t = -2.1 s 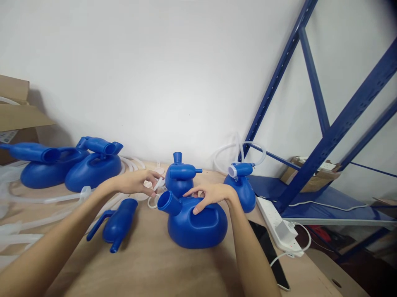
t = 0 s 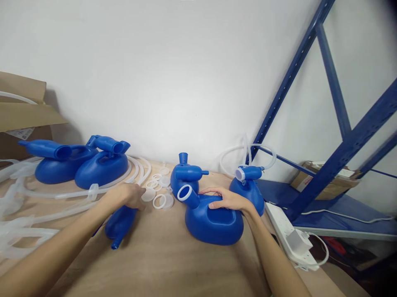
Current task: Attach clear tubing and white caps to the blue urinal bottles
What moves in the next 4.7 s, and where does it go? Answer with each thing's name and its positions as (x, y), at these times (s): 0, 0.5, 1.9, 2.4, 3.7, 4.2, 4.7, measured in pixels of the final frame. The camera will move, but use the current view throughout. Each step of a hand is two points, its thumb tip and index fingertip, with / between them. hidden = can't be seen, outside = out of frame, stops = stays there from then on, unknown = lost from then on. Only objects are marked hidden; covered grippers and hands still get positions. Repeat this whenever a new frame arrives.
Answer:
blue funnel cup with handle: (121, 221) (132, 212) (161, 195) (179, 194) (199, 194) (199, 191) (206, 190)
round white lid with tether: (148, 195) hidden (168, 165) (167, 164) (187, 170) (186, 167) (197, 162)
left hand: (144, 212)/(141, 201) (147, 203)/(154, 187) (176, 173)/(155, 157) (161, 171)/(170, 160) (184, 191)/(191, 163) (182, 188)/(179, 170) (179, 183)/(181, 163)

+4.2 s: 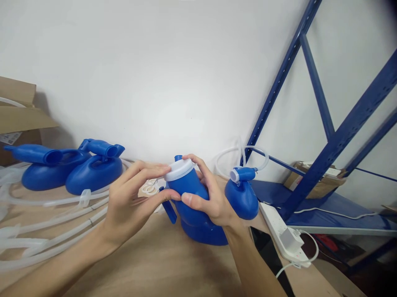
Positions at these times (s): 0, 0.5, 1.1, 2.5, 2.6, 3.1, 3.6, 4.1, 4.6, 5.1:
blue funnel cup with handle: (190, 194) (197, 193) (203, 184) (195, 189) (195, 190) (192, 192) (193, 187) (191, 188) (199, 183) (201, 181)
round white lid with tether: (179, 170) (189, 165) (204, 157) (193, 167) (194, 169) (187, 175) (193, 169) (191, 165) (200, 161) (203, 157)
left hand: (176, 191)/(172, 173) (172, 187)/(174, 166) (162, 175)/(169, 172) (174, 184)/(167, 166) (173, 183)/(165, 167) (172, 177)/(169, 172) (171, 178)/(171, 178) (160, 181)/(176, 179) (163, 180)/(180, 173) (181, 193)/(184, 199)
right hand: (178, 196)/(182, 158) (192, 195)/(190, 153) (203, 181)/(201, 147) (189, 195)/(193, 149) (189, 198)/(193, 150) (181, 202)/(189, 155) (186, 193)/(194, 152) (188, 185)/(192, 153) (196, 181)/(201, 150) (209, 170)/(199, 151)

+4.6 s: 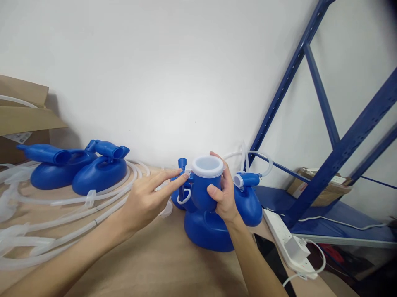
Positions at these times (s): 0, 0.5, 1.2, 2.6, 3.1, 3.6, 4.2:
blue urinal bottle: (208, 231) (208, 231) (216, 226) (204, 227) stops
blue funnel cup with handle: (206, 187) (207, 185) (231, 180) (222, 203) (218, 201) stops
round white lid with tether: (207, 166) (210, 162) (237, 162) hidden hidden hidden hidden
clear tube with white cap: (53, 203) (53, 203) (53, 203) (53, 203) (84, 200) (108, 188) (137, 167)
left hand: (171, 184)/(188, 177) (189, 197)/(191, 202) (214, 184)/(211, 190) (180, 207)/(186, 185) (75, 200)/(82, 191) (119, 182)/(119, 177) (135, 169)/(131, 170)
right hand: (205, 185)/(208, 155) (216, 175)/(205, 155) (228, 174)/(235, 150) (224, 180)/(221, 176) (227, 218)/(214, 180) (220, 220)/(208, 183) (215, 220)/(211, 181)

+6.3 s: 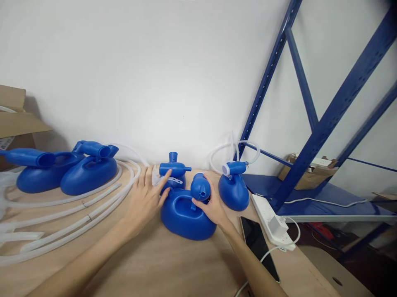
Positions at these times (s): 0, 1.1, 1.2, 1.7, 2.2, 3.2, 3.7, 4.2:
clear tube with white cap: (130, 148) (133, 152) (132, 152) (131, 151) (133, 152) (126, 143) (113, 114) hidden
left hand: (170, 187)/(172, 173) (173, 190)/(173, 190) (172, 190)/(173, 191) (171, 189)/(171, 190) (171, 190)/(174, 188) (124, 142)/(127, 138) (112, 101)/(112, 106) unknown

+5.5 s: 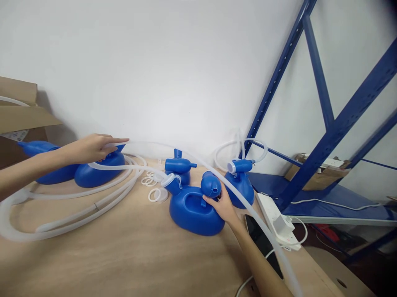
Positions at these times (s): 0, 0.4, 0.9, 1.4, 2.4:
clear tube with white cap: (127, 143) (112, 125) (111, 121) (133, 130) (181, 152)
left hand: (118, 147)/(128, 140) (102, 136)/(104, 124) (98, 141)/(86, 134) unknown

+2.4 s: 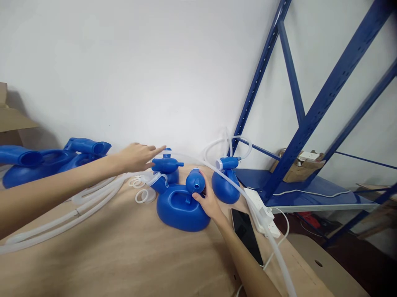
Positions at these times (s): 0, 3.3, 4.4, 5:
clear tube with white cap: (167, 152) (78, 244) (117, 224) (139, 232)
left hand: (155, 162)/(164, 149) (93, 149)/(109, 177) (162, 157)/(162, 170) (180, 187)/(182, 189)
right hand: (191, 192)/(199, 169) (121, 208)/(113, 190) (126, 229)/(128, 228) unknown

